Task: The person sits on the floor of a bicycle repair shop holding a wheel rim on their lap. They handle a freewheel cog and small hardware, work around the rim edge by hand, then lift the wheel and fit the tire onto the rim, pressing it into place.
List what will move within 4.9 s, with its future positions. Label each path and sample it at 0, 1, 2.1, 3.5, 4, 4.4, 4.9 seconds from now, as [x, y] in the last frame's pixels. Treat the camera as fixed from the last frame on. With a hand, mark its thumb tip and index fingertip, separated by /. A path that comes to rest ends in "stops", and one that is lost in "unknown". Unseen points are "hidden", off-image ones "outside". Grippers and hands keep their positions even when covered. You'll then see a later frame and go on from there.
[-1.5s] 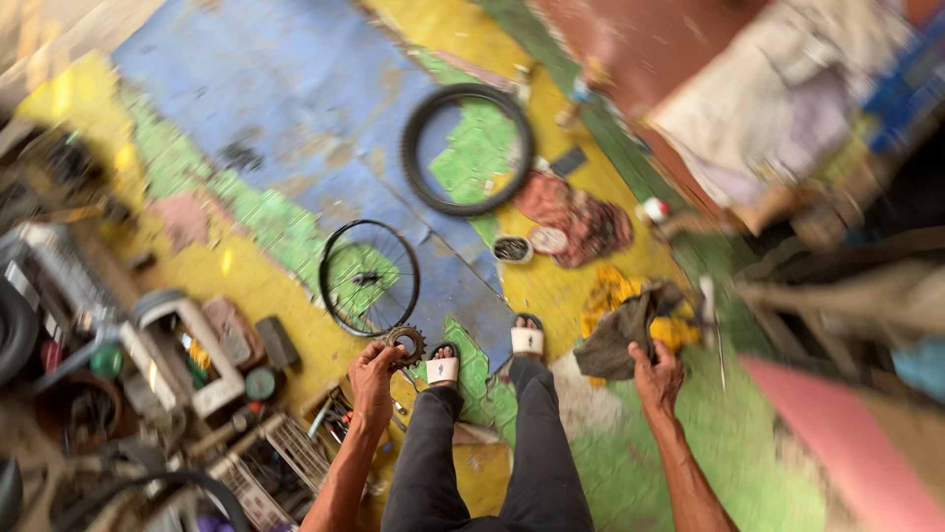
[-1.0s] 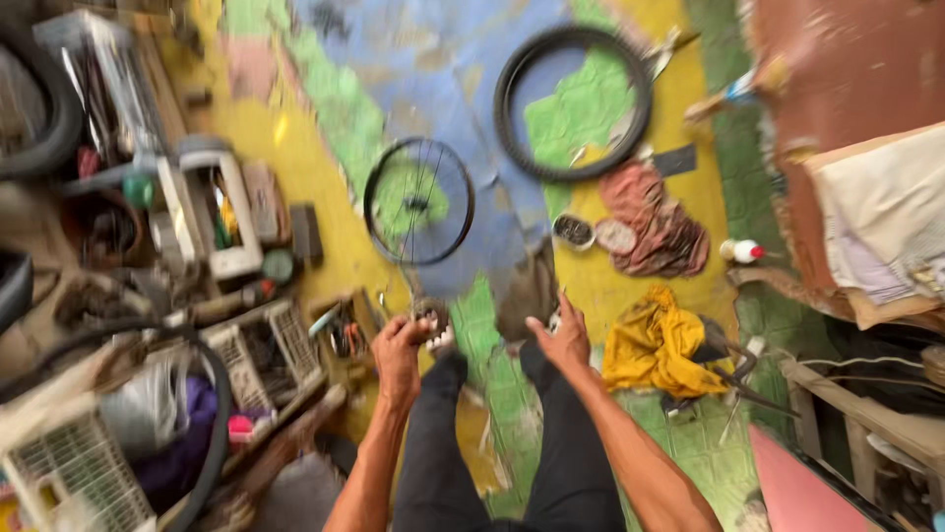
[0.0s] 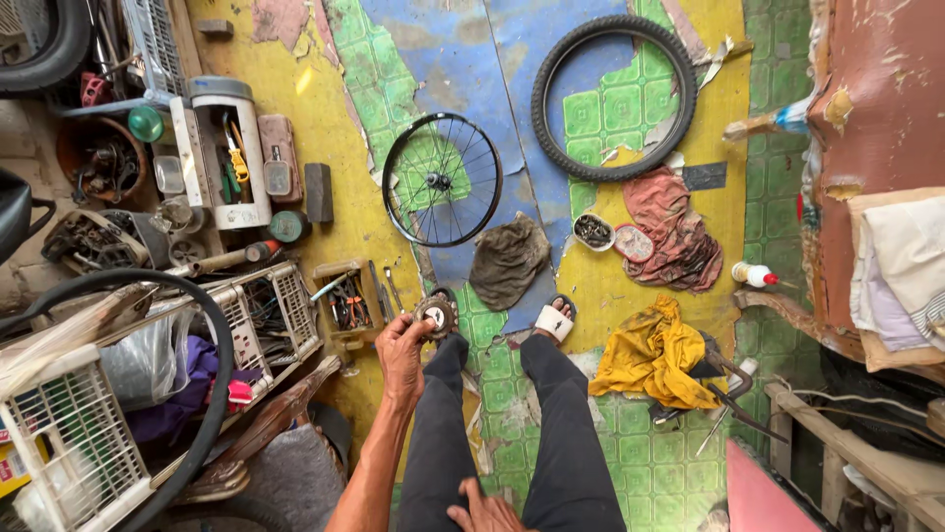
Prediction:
metal freewheel cog: [434, 316] [467, 315] [469, 272] [511, 193] [525, 205] [525, 196] [524, 193]
dirty brown-grey rag: [509, 260] [509, 260] [509, 260] [515, 211] [524, 220] [533, 215] [511, 230]
left hand: [428, 322]/[426, 316] [461, 315]/[460, 316] [466, 274]/[465, 275] [508, 195]/[507, 195] [526, 207]/[527, 207] [523, 200]/[524, 195] [519, 195]/[521, 193]
right hand: [442, 504]/[456, 482] [546, 470]/[552, 456] [568, 332]/[573, 325] [537, 184]/[534, 180] [538, 188]/[538, 186] [559, 168]/[556, 174] [536, 197]/[527, 182]

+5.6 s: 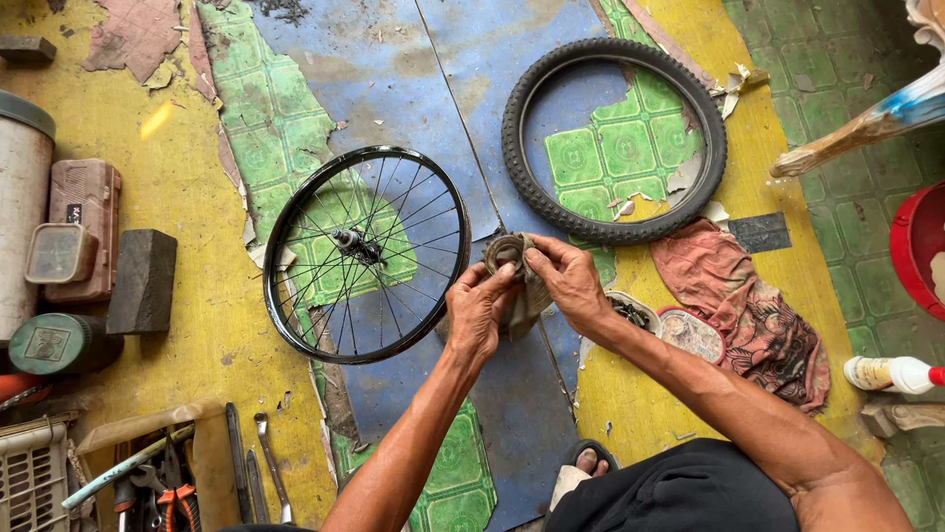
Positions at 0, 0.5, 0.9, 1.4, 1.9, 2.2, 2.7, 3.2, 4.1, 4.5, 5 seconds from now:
metal freewheel cog: [506, 257] [511, 283] [506, 274] [508, 277] [480, 261] [494, 255] [492, 284] [499, 291] [489, 286] [480, 290] [483, 293]
dirty brown-grey rag: [520, 296] [514, 304] [519, 298] [531, 286] [498, 299] [524, 290] [510, 281] [506, 276] [507, 297] [502, 296] [503, 285]
left hand: [505, 267]/[501, 260] [516, 281]/[515, 279] [500, 268]/[498, 267] [503, 278]/[504, 271] [472, 261]/[475, 256] [484, 260]/[490, 254] [473, 254]/[498, 256] [473, 265]/[496, 262] [464, 264]/[490, 262] [455, 266]/[488, 259] [465, 269]/[485, 269]
right hand: [530, 254]/[522, 237] [524, 267]/[523, 260] [529, 256]/[525, 246] [544, 242]/[538, 234] [524, 296]/[498, 279] [538, 248]/[527, 237] [502, 313]/[498, 298] [511, 287]/[498, 269] [531, 298]/[510, 274] [515, 298]/[493, 293] [505, 319]/[481, 300]

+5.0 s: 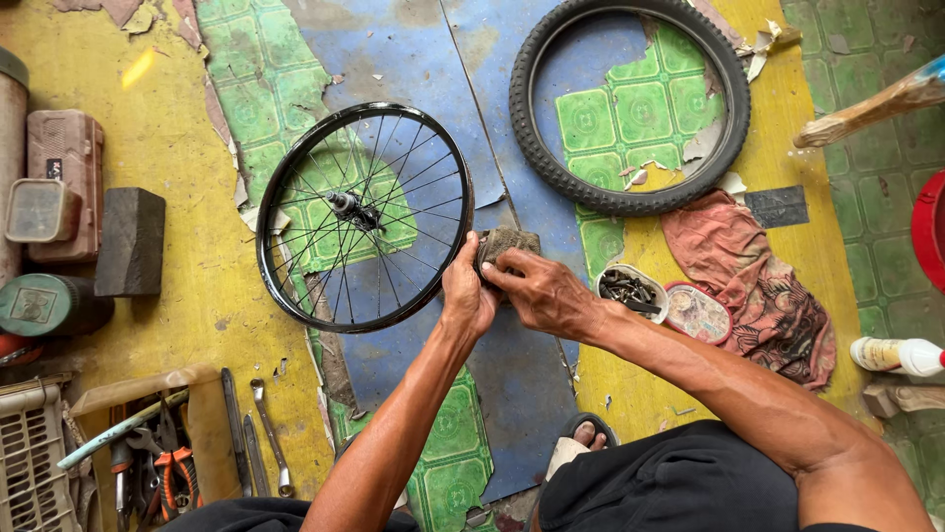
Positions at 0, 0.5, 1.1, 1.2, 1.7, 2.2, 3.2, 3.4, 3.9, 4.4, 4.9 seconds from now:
metal freewheel cog: [487, 260] [492, 252] [493, 256] [498, 259] [473, 243] [477, 247] [502, 261] [499, 259] [503, 262] [494, 260] [526, 270]
dirty brown-grey rag: [511, 251] [517, 292] [508, 298] [505, 297] [512, 295] [509, 280] [493, 289] [476, 280] [503, 284] [508, 341] [508, 341]
left hand: [469, 234]/[489, 235] [463, 221]/[502, 225] [467, 229]/[500, 229] [475, 231]/[505, 231] [443, 219]/[482, 215] [433, 220]/[489, 216] [475, 240]/[503, 226] [482, 241]/[502, 228] [473, 236]/[499, 231] [442, 221]/[492, 216] [483, 241]/[499, 234]
right hand: [510, 287]/[486, 267] [540, 246]/[521, 227] [512, 273]/[492, 259] [516, 257]/[500, 241] [530, 257]/[518, 259] [512, 327]/[490, 329] [515, 252]/[508, 239] [501, 281]/[491, 262] [532, 246]/[523, 236] [514, 295]/[513, 242] [527, 294]/[522, 245]

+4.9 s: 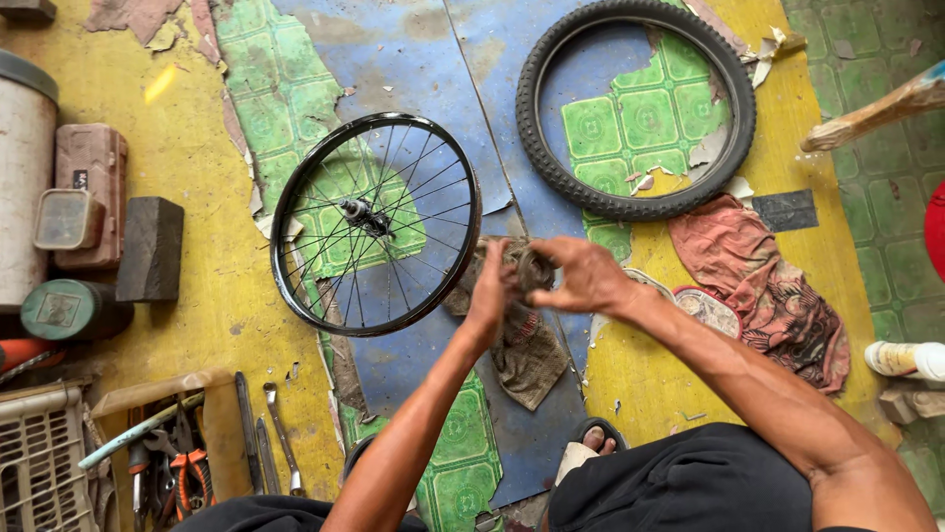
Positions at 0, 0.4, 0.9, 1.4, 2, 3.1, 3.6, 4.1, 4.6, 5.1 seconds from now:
metal freewheel cog: [534, 272] [566, 263] [526, 252] [533, 258] [526, 250] [492, 218] [454, 248] [441, 250] [432, 248] [445, 245]
dirty brown-grey rag: [517, 332] [506, 312] [460, 405] [214, 406] [176, 407] stops
black spoked bicycle wheel: [375, 223] [375, 223] [375, 223] [375, 223] [376, 226] [354, 207] [367, 236] [376, 233] [378, 228] [398, 223]
left hand: [492, 244]/[507, 237] [491, 299]/[494, 286] [502, 384]/[494, 376] [212, 376]/[217, 358] [281, 273]/[255, 301] [358, 211]/[344, 181] [374, 238]/[353, 209] [392, 243]/[366, 219] [393, 247]/[369, 220] [407, 251]/[375, 210]
right hand: [535, 295]/[531, 248] [553, 287]/[563, 246] [519, 277]/[530, 235] [524, 282]/[535, 242] [515, 275]/[531, 231] [486, 251]/[488, 187] [446, 276]/[454, 221] [435, 281]/[440, 224] [424, 278]/[430, 222] [431, 271]/[433, 220]

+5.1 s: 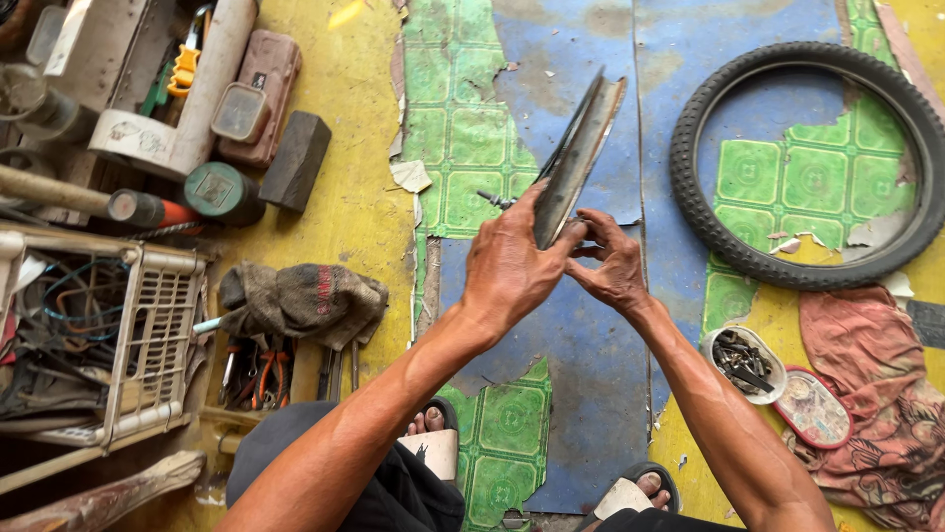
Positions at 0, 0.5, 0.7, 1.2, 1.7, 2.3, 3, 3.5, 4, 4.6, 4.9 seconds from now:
right hand: [559, 258]/[579, 209] [563, 256]/[578, 214] [566, 254]/[579, 215] [563, 253]/[577, 213] [559, 252]/[575, 209] [563, 252]/[576, 212] [572, 241]/[572, 246] [569, 249]/[575, 225] stops

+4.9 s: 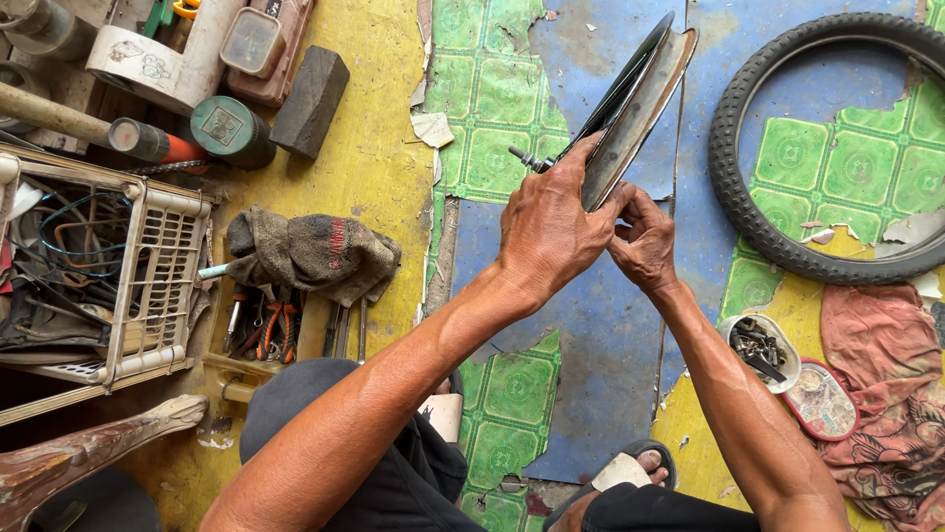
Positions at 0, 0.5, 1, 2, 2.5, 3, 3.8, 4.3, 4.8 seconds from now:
right hand: [594, 223]/[608, 192] [595, 214]/[604, 204] [606, 204]/[606, 212] [630, 184]/[611, 228] [625, 188]/[606, 195] [613, 203]/[602, 206] [615, 199]/[601, 203] [597, 215]/[612, 178] [579, 226]/[621, 177]

